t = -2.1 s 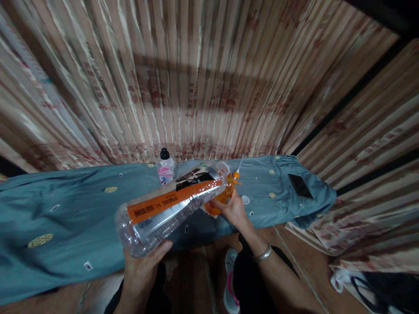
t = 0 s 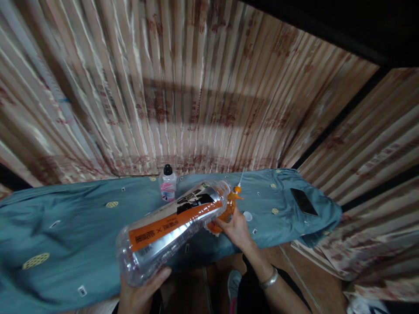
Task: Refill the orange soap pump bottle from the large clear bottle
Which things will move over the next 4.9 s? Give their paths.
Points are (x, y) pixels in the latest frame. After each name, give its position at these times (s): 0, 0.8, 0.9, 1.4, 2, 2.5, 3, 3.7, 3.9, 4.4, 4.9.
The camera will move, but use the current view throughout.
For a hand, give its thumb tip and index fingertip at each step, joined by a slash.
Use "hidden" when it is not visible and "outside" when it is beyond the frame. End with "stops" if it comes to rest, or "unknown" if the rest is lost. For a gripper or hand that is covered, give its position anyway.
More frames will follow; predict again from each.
left hand: (168, 255)/(143, 229) (171, 256)/(155, 234) (170, 256)/(155, 234) (168, 259)/(156, 238) (170, 256)/(149, 232) (170, 258)/(157, 232) unknown

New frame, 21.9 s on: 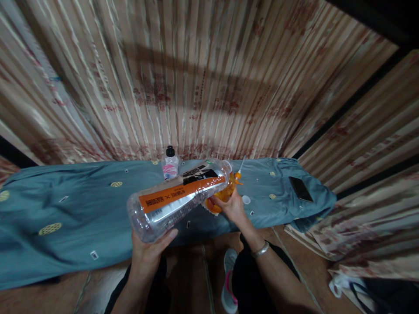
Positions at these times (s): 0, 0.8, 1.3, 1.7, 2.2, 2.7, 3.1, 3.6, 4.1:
left hand: (178, 224)/(160, 200) (175, 224)/(160, 202) (176, 223)/(160, 201) (175, 224)/(160, 201) (175, 223)/(162, 201) (177, 224)/(162, 202) (176, 222)/(161, 204) (174, 222)/(162, 204) (169, 224)/(158, 209)

